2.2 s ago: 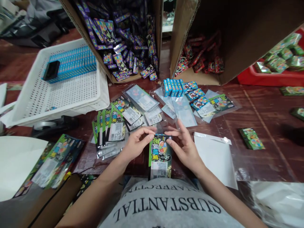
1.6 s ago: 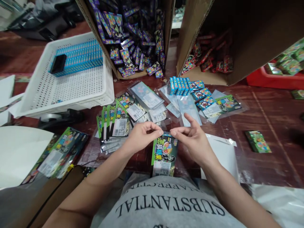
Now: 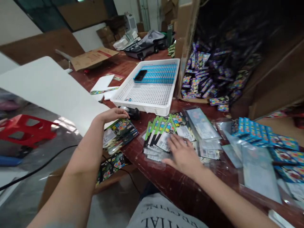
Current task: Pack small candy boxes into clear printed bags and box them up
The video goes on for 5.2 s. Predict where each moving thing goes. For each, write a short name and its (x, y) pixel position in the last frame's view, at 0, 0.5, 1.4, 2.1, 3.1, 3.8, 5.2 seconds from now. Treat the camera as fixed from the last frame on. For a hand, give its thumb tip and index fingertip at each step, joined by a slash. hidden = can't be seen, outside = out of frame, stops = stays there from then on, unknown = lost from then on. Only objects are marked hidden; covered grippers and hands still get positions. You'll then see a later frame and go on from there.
clear printed candy bag: (167, 134) (161, 147) (253, 211) (235, 177) (244, 177) (244, 177) (239, 188)
purple candy box: (219, 101) (219, 101) (219, 101) (219, 101) (248, 142) (242, 201) (248, 227)
blue candy box: (264, 134) (264, 134) (264, 134) (264, 134) (281, 166) (257, 227) (225, 202)
left hand: (130, 118)/(129, 118) (166, 132)/(164, 139) (246, 210)/(241, 193) (222, 148)/(212, 129) (259, 160)/(267, 132) (239, 216)/(271, 190) (223, 164)/(249, 181)
right hand: (165, 157)/(167, 141) (174, 181)/(167, 173) (288, 204)/(276, 204) (237, 169)/(234, 169) (303, 186)/outside outside/(292, 227) (231, 222)/(245, 193)

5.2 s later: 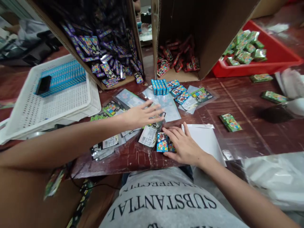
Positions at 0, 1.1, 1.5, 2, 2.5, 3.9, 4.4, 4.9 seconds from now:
clear printed candy bag: (152, 130) (138, 149) (140, 148) (143, 146) (151, 136) (149, 141) stops
purple candy box: (171, 146) (164, 146) (163, 146) (163, 142) hidden hidden hidden hidden
blue candy box: (162, 142) (158, 145) (156, 145) hidden hidden hidden hidden hidden
red candy box: hidden hidden hidden hidden hidden (175, 128) (178, 139) (180, 139)
green candy box: (230, 123) (230, 123) (230, 123) (230, 123) (230, 123) (185, 146) (195, 139) (189, 140)
left hand: (145, 121)/(161, 120) (131, 159)/(133, 138) (133, 160)/(134, 138) (134, 156)/(135, 137) (151, 128)/(153, 117) (179, 139)/(173, 116) (176, 150)/(180, 128) (174, 133)/(181, 136)
right hand: (165, 151)/(162, 129) (162, 153)/(155, 136) (165, 157)/(157, 134) (163, 157)/(158, 133) (161, 140)/(156, 125) (181, 138)/(176, 124) (189, 143)/(188, 127) (186, 144)/(183, 128)

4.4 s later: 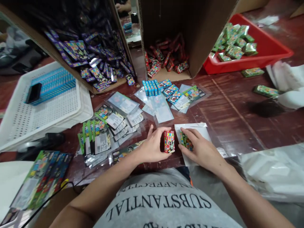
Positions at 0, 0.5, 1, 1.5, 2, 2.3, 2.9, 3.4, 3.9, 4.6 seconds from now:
clear printed candy bag: (127, 153) (127, 153) (127, 153) (127, 153) (134, 154) (128, 152) (132, 145) (137, 129) (149, 117) (142, 114)
red candy box: (169, 142) (173, 141) (175, 143) (171, 146) (164, 153) (156, 146) hidden hidden hidden hidden
green candy box: (187, 141) (181, 142) (185, 143) (182, 146) (176, 153) (164, 145) (158, 143) hidden hidden hidden
left hand: (168, 153)/(171, 130) (166, 135)/(174, 137) (175, 154)/(178, 128) (172, 162)/(173, 134) (141, 166)/(147, 143) (143, 164)/(144, 140) (145, 159)/(148, 137) (154, 132)/(148, 116) (153, 128)/(151, 119) (152, 121)/(151, 123)
right hand: (181, 144)/(180, 128) (178, 146)/(175, 130) (187, 153)/(179, 131) (180, 156)/(175, 133) (170, 163)/(159, 143) (161, 155)/(150, 137) (163, 152)/(153, 132) (164, 127)/(163, 122) (167, 126)/(170, 124) (160, 123)/(162, 124)

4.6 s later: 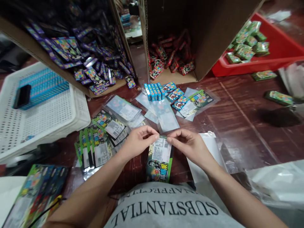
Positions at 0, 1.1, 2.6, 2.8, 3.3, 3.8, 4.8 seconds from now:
clear printed candy bag: (160, 160) (186, 159) (153, 158) (153, 165) (144, 174) (140, 175) (136, 183)
left hand: (159, 135)/(157, 136) (195, 142)/(194, 142) (146, 160)/(138, 152) (148, 153)/(142, 137) (140, 147)/(138, 143) (138, 146)/(137, 146) (142, 153)/(143, 150)
right hand: (169, 138)/(169, 139) (219, 131)/(216, 133) (166, 139)/(182, 115) (166, 147)/(176, 120) (158, 150)/(171, 122) (146, 144)/(157, 113) (146, 153)/(148, 145)

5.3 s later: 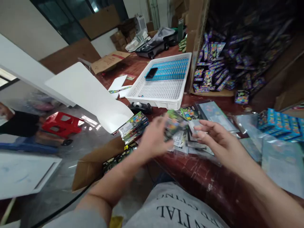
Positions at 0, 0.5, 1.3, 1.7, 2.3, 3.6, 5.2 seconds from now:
clear printed candy bag: (173, 125) hidden hidden hidden hidden hidden (133, 119)
right hand: (205, 134)/(202, 124) outside unknown

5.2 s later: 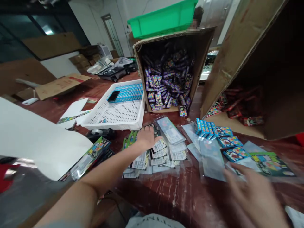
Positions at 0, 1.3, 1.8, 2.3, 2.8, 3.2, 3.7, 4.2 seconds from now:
clear printed candy bag: (155, 139) (181, 172) (181, 157) (191, 151) stops
purple candy box: (183, 111) (183, 111) (183, 111) (183, 111) (194, 129) (214, 179) stops
blue candy box: (197, 126) (197, 126) (197, 126) (200, 125) (210, 130) (227, 165) (212, 158) (212, 158)
red candy box: hidden hidden hidden hidden hidden hidden (219, 101) (239, 123)
left hand: (160, 136)/(154, 128) (188, 184)/(191, 168) (178, 147)/(175, 142) (183, 114)/(184, 105) (200, 132)/(201, 117) (212, 187)/(209, 158) (224, 107)/(221, 105) (238, 124)/(242, 116)
right hand: (220, 168)/(223, 163) (194, 164)/(197, 168) (185, 152)/(185, 153) (198, 132)/(197, 119) (212, 140)/(217, 116) (227, 179)/(235, 154) outside outside

